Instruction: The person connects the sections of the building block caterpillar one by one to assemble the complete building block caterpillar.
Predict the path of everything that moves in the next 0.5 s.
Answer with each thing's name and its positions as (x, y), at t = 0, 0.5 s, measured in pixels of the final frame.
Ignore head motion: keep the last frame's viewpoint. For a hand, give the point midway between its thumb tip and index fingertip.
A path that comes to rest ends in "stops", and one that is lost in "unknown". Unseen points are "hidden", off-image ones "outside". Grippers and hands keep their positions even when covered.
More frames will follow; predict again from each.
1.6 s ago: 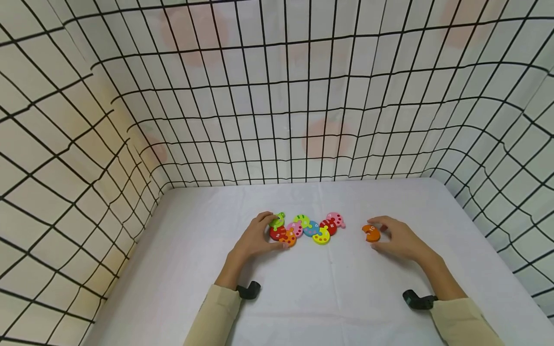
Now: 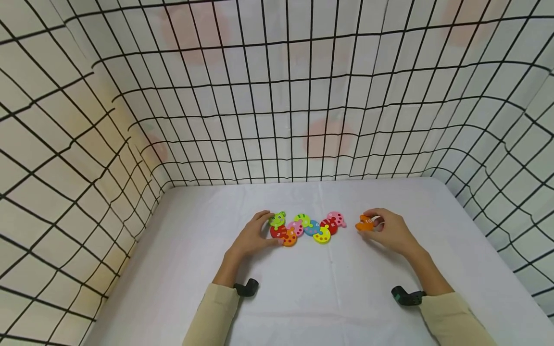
orange caterpillar block: (364, 225) (352, 224)
right hand: (366, 224) (354, 223)

